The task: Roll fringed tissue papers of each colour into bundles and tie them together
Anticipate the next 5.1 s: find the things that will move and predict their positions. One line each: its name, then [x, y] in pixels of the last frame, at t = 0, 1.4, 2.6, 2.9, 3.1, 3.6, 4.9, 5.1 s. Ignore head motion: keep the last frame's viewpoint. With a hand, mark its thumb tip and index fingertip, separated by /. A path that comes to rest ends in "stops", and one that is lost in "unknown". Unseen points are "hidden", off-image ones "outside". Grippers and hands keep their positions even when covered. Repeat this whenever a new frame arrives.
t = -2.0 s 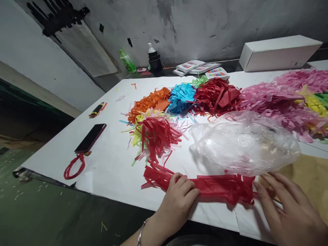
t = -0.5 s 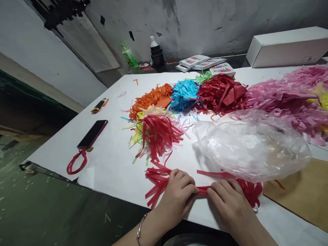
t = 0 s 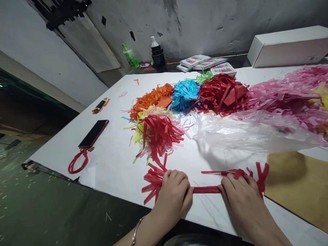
red fringed tissue paper tassel: [205, 189] [209, 193] [217, 221] [228, 211] [228, 192] [251, 172] stops
left hand: [189, 185]/[190, 193] [197, 189]/[198, 194] [249, 216]/[231, 210] [253, 196]/[237, 195] [248, 160]/[243, 164] [230, 179]/[231, 176] [251, 129]/[246, 132] [257, 131]/[249, 135]
right hand: [224, 183]/[224, 192] [229, 194]/[225, 198] [238, 215]/[235, 201] [247, 202]/[239, 184] [258, 188]/[246, 197] [243, 140]/[243, 148] [255, 135]/[253, 146] [253, 137]/[251, 148]

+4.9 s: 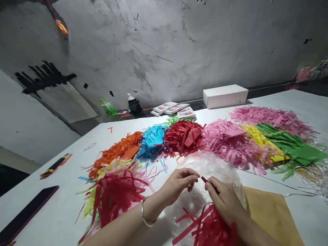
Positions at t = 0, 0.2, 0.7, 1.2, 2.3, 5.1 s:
red fringed tissue paper tassel: [211, 227] [210, 228] [207, 228] [203, 228] [130, 198] [130, 198]
left hand: [200, 178]/[200, 179] [202, 181]/[202, 183] [205, 186]/[204, 188] [198, 184]/[195, 189] outside/[182, 245] [142, 138]/[144, 142]
right hand: [206, 182]/[208, 195] [204, 185]/[206, 197] [204, 188]/[205, 199] [201, 193]/[202, 202] [201, 240]/[195, 219] [155, 177]/[153, 176]

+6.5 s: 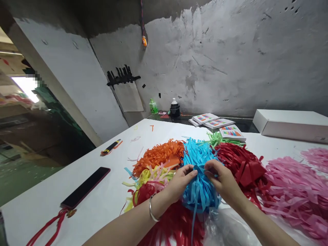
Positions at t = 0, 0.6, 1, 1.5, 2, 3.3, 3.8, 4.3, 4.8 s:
left hand: [200, 171]/[197, 172] [200, 173]/[197, 172] [201, 176]/[198, 174] [203, 177]/[200, 176] [204, 177]/[200, 175] [207, 180]/[201, 176] [207, 182]/[203, 175] [200, 182]/[206, 172] [200, 181]/[208, 175]
right hand: [205, 172]/[204, 171] [203, 176]/[203, 182] [202, 178]/[199, 178] [205, 178]/[206, 182] [203, 181]/[209, 184] [206, 180]/[208, 186] [208, 180]/[210, 185] [208, 180]/[205, 169] [214, 178]/[211, 183]

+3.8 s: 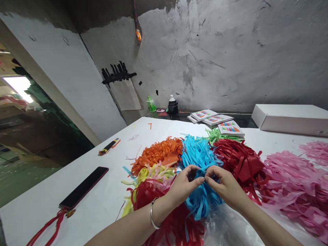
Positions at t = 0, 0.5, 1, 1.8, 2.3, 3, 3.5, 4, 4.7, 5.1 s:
stack of blue fringed tissue papers: [200, 174] [200, 173] [201, 171] [201, 167] [193, 138] [198, 151] stops
blue fringed tissue paper sheet: hidden hidden hidden hidden [277, 156] outside hidden hidden hidden outside
left hand: [205, 179]/[201, 172] [198, 179]/[204, 169] [198, 178]/[206, 172] [204, 176]/[206, 179] [180, 123]/[178, 123] outside unknown
right hand: [207, 177]/[208, 182] [206, 177]/[203, 166] [213, 175]/[210, 179] [215, 177]/[211, 160] [299, 157]/[291, 156] outside unknown

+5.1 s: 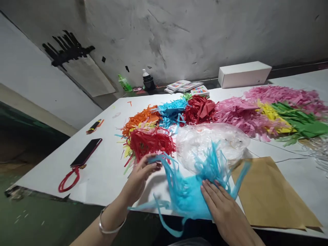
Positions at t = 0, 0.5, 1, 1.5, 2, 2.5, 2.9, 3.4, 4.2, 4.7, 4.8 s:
blue fringed tissue paper sheet: [194, 195] [200, 184] [195, 178] [196, 177] [199, 184] [198, 186] [199, 181] [199, 179] [195, 180] [195, 184] [196, 185]
left hand: [159, 167]/[160, 162] [193, 206]/[198, 188] [190, 200]/[197, 190] [188, 190]/[195, 188] [186, 196]/[195, 192] [195, 215]/[197, 201] [191, 187]/[193, 191] [191, 176]/[188, 180] [191, 188]/[194, 191] [188, 184]/[188, 189] [187, 183]/[187, 188]
right hand: [216, 203]/[198, 188] [218, 194]/[217, 175] [203, 202]/[196, 188] [205, 192]/[201, 191] [226, 216]/[216, 214] [214, 208]/[201, 200] [209, 187]/[206, 191] [209, 172]/[209, 174] [202, 189]/[195, 190] [205, 181]/[205, 189] [205, 179]/[207, 187]

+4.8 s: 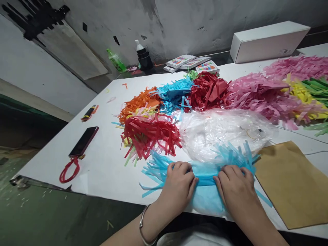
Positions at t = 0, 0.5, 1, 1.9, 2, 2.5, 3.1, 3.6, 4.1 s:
blue fringed tissue paper sheet: [206, 179] [203, 178] [206, 182] [206, 181] [205, 182] [204, 182] [207, 182] [209, 175] [228, 165]
left hand: [196, 177]/[195, 181] [198, 178]/[194, 177] [201, 182]/[201, 187] [200, 183]/[202, 186] [201, 183]/[202, 187] [201, 181]/[199, 184] [196, 179]/[198, 183] [208, 186]/[207, 189] [209, 196]/[215, 190]
right hand: [217, 174]/[219, 182] [215, 185]/[206, 185] [220, 189]/[211, 189] [217, 184]/[209, 186] [213, 183]/[208, 185] [215, 184]/[209, 189] [220, 178]/[218, 185] [217, 179]/[209, 184] [305, 150]/[297, 144]

